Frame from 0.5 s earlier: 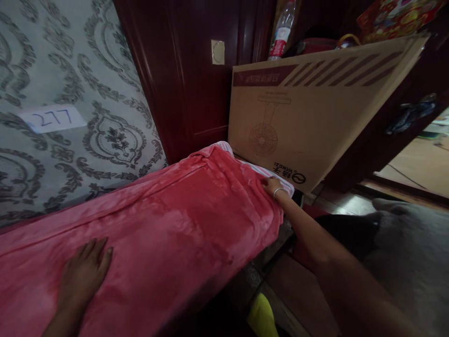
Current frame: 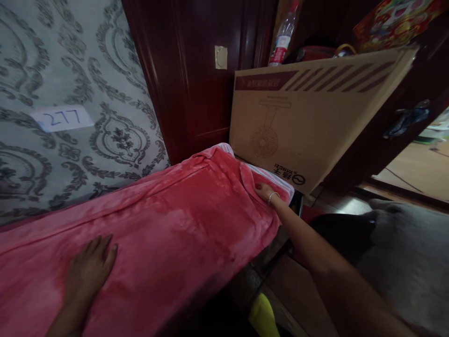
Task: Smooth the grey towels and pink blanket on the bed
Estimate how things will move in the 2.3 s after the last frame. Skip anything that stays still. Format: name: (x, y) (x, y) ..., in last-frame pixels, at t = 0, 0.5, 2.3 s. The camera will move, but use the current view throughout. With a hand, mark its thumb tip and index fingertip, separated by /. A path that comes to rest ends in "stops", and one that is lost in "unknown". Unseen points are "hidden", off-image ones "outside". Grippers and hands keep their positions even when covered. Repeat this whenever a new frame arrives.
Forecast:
pink plush blanket: (137, 248) (139, 250) (154, 240)
right hand: (254, 189)/(252, 188) (288, 183)/(287, 183) (247, 166)/(248, 168)

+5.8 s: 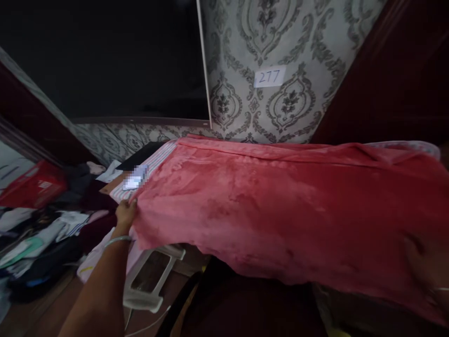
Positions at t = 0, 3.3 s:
pink plush blanket: (288, 208) (259, 192)
left hand: (135, 201)/(134, 204) (216, 189)/(216, 179)
right hand: (403, 233)/(399, 230) (415, 213)/(421, 203)

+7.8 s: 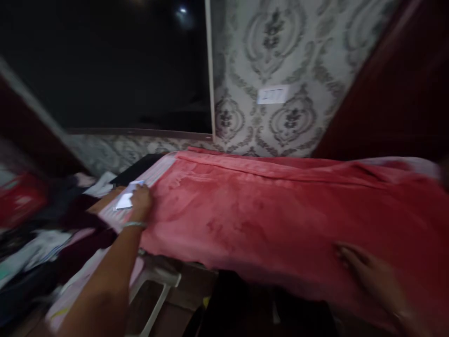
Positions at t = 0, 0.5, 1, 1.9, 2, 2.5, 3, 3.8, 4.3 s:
pink plush blanket: (284, 220) (260, 206) (273, 201) (272, 204) (273, 209) (277, 215) (277, 217) (279, 205) (279, 199)
right hand: (340, 246)/(332, 244) (387, 227)/(376, 224) outside (437, 243)/(444, 234) (442, 245)/(448, 235) (442, 246)/(447, 238) (438, 247)/(441, 238) (387, 176)/(397, 170) (424, 143)/(429, 139)

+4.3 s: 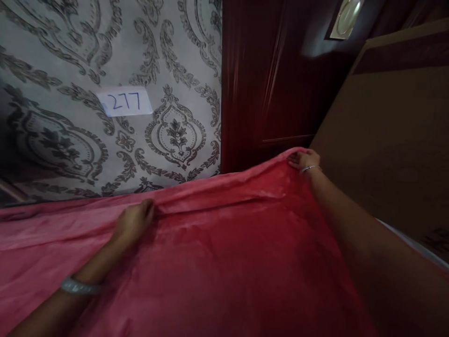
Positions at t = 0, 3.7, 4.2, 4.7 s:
pink plush blanket: (182, 276) (191, 292) outside outside
left hand: (152, 207)/(154, 207) outside outside outside

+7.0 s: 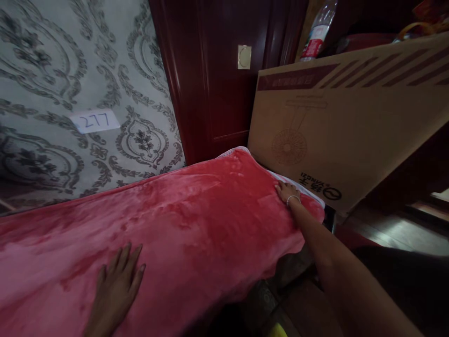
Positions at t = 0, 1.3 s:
pink plush blanket: (151, 248) (170, 252)
right hand: (276, 185)/(278, 182) (254, 191)/(258, 184)

